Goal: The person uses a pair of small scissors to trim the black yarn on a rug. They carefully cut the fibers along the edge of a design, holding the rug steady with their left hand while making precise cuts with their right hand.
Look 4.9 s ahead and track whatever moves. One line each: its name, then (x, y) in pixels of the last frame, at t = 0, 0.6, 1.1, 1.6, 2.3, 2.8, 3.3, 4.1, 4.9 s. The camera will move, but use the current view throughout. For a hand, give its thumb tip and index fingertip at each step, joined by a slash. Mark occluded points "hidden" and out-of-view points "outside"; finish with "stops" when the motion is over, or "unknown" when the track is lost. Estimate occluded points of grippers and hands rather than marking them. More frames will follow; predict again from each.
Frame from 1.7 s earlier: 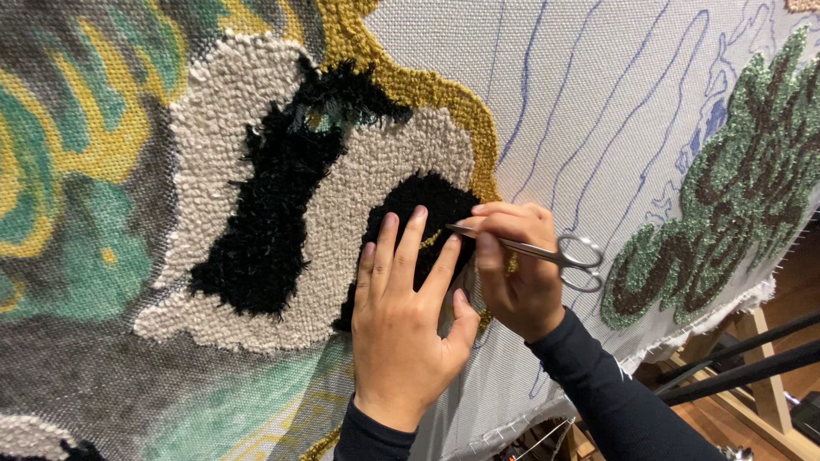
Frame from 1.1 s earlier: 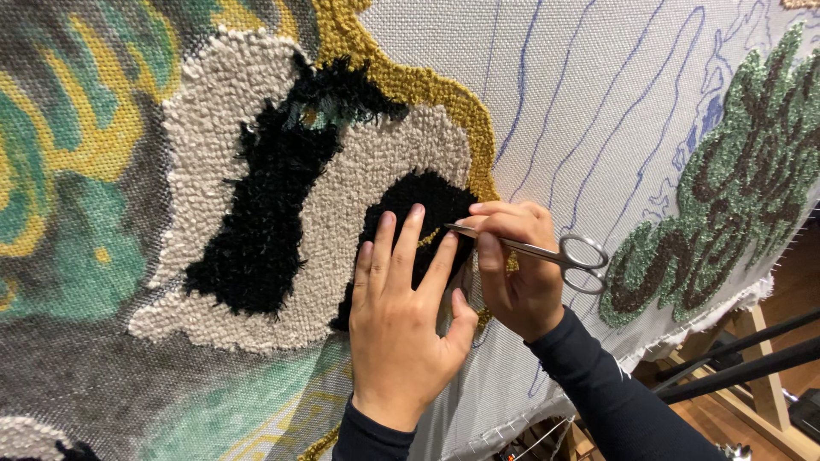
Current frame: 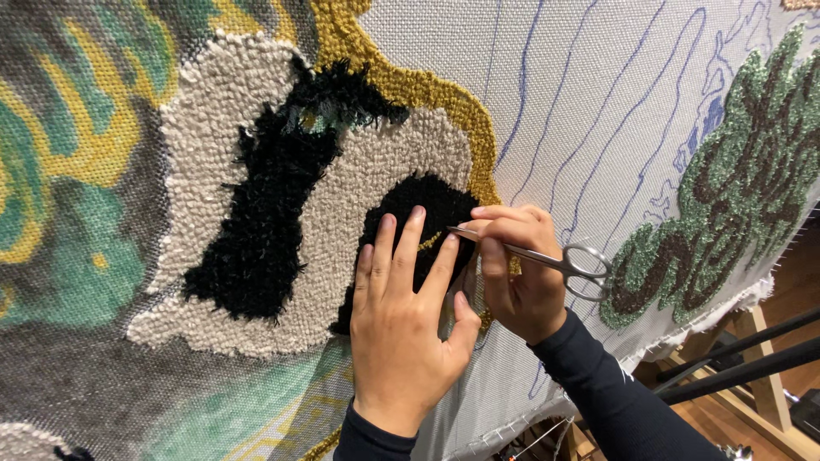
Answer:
small silver scissors: (533, 256) (532, 253) (535, 253) (545, 266) (546, 266) (553, 263) (548, 261) (535, 260) (532, 265)
left hand: (460, 302)/(452, 235) (461, 301)/(456, 237) (459, 302)/(458, 242) (461, 301)/(467, 247) (454, 294)/(449, 242) (450, 291)/(448, 243) (451, 291)/(447, 240) (453, 294)/(446, 241) (452, 292)/(448, 252)
right hand: (491, 233)/(483, 231) (489, 232)/(483, 227) (492, 232)/(488, 227) (503, 247)/(500, 242) (499, 246)/(497, 242) (506, 247)/(505, 239) (500, 244)/(497, 233) (490, 242)/(487, 236) (488, 245)/(481, 243)

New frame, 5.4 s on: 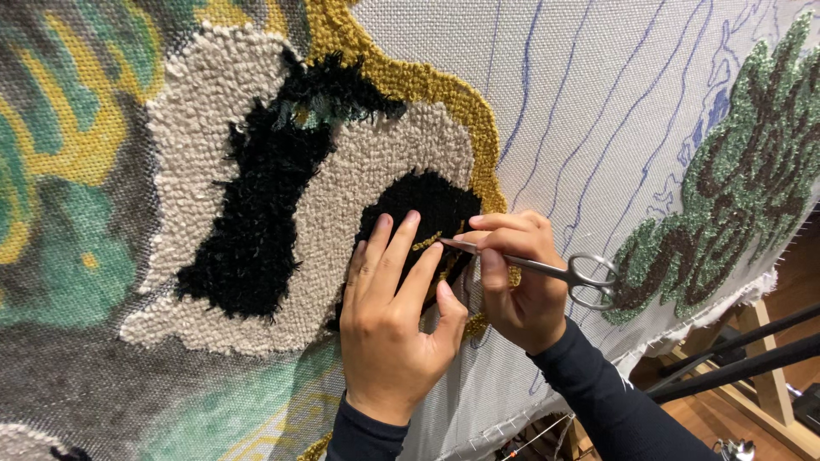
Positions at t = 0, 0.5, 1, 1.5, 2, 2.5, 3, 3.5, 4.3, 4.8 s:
small silver scissors: (534, 265) (557, 261) (554, 258) (532, 250) (543, 249) (549, 249) (539, 249) (525, 250) (544, 254) (518, 249)
left hand: (442, 288)/(435, 245) (459, 291)/(430, 222) stops
right hand: (489, 247)/(482, 244) (509, 245)/(507, 235) (504, 236)/(498, 228) (482, 231)/(476, 223) (495, 230)/(486, 224) (501, 230)/(493, 223) (491, 232)/(484, 225) (477, 229)/(471, 221) (497, 232)/(490, 225) (471, 228)/(467, 223)

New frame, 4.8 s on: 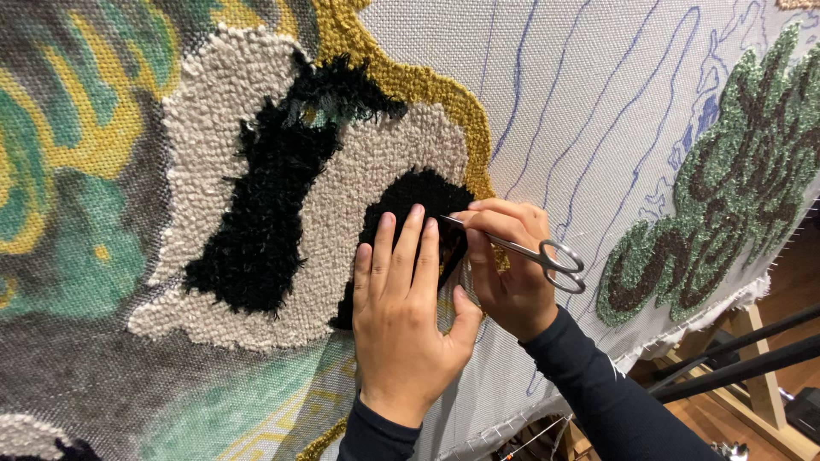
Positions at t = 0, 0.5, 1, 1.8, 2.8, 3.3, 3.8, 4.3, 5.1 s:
small silver scissors: (518, 247) (531, 247) (536, 247) (550, 256) (521, 250) (545, 253) (545, 254) (547, 253) (524, 250)
left hand: (459, 294)/(431, 223) (460, 294)/(432, 223) (459, 296)/(432, 223) (458, 295)/(432, 223) (459, 293)/(454, 237) (463, 296)/(457, 235) (462, 296)/(449, 228) stops
right hand: (472, 227)/(467, 222) (484, 228)/(478, 221) (491, 230)/(482, 221) (503, 236)/(500, 231) (475, 233)/(469, 225) (497, 234)/(494, 228) (498, 234)/(494, 228) (498, 230)/(494, 224) (478, 233)/(474, 227)

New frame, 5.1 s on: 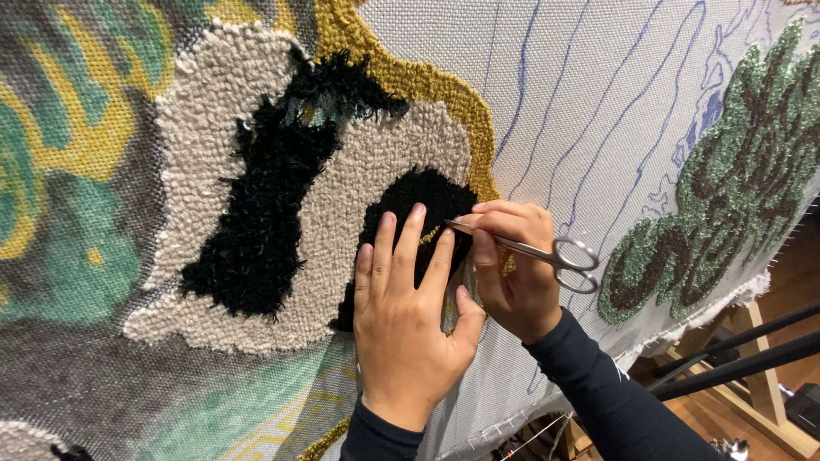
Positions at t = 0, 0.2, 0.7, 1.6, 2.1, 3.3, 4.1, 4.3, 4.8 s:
small silver scissors: (525, 248) (551, 249) (556, 250) (538, 246) (536, 244) (552, 252) (553, 254) (556, 257) (535, 249)
left hand: (462, 295)/(448, 233) (463, 295)/(450, 232) (465, 296)/(458, 233) (468, 302)/(458, 228) (469, 302)/(452, 226) (469, 301)/(469, 242) (469, 301)/(467, 240) (468, 300)/(466, 240) (467, 301)/(458, 235)
right hand: (478, 232)/(475, 226) (505, 231)/(498, 225) (508, 230)/(508, 223) (492, 226)/(488, 218) (489, 226)/(485, 217) (504, 234)/(500, 224) (503, 234)/(502, 224) (509, 239)/(506, 231) (487, 232)/(486, 226)

